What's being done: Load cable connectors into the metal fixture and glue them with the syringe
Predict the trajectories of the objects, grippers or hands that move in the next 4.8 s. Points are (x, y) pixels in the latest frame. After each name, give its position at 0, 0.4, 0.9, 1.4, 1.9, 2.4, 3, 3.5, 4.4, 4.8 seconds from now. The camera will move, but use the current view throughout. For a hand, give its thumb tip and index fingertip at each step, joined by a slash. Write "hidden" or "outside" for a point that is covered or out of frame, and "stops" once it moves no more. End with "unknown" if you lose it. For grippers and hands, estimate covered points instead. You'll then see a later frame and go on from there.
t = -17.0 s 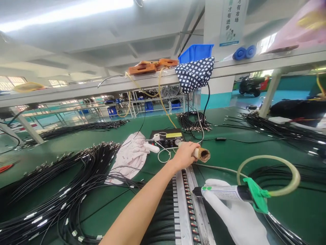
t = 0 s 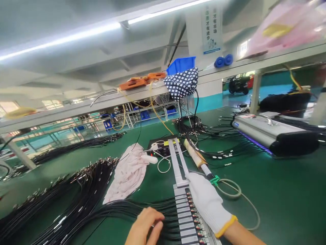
slotted metal fixture: (187, 208) (186, 205) (188, 208) (189, 209) (188, 207) (188, 212) (189, 209) (188, 211) (190, 212) (192, 214)
bundle of black connector cables: (117, 212) (122, 211) (124, 211) (125, 210) (128, 203) (123, 209) (130, 208) (127, 210) (127, 214) (129, 212)
left hand: (160, 215)/(165, 216) (171, 193)/(166, 206) (182, 194)/(166, 204) (176, 193)/(166, 205) (170, 193)/(160, 203) (175, 231)/(171, 223) (181, 223)/(168, 230) (178, 228)/(172, 236) outside outside

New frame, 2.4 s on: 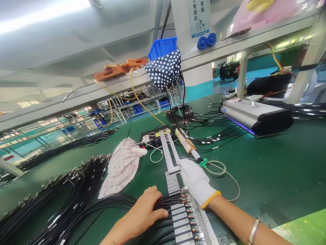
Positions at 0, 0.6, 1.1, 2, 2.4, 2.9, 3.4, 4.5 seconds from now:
slotted metal fixture: (179, 195) (180, 193) (179, 194) (181, 196) (182, 197) (181, 196) (183, 197) (185, 201)
bundle of black connector cables: (115, 203) (120, 201) (118, 203) (119, 207) (120, 204) (116, 208) (118, 207) (114, 211)
left hand: (166, 214)/(163, 208) (170, 207)/(159, 214) (169, 211)/(164, 219) (172, 228)/(170, 227) (169, 233)/(166, 239) outside/(172, 243) outside outside

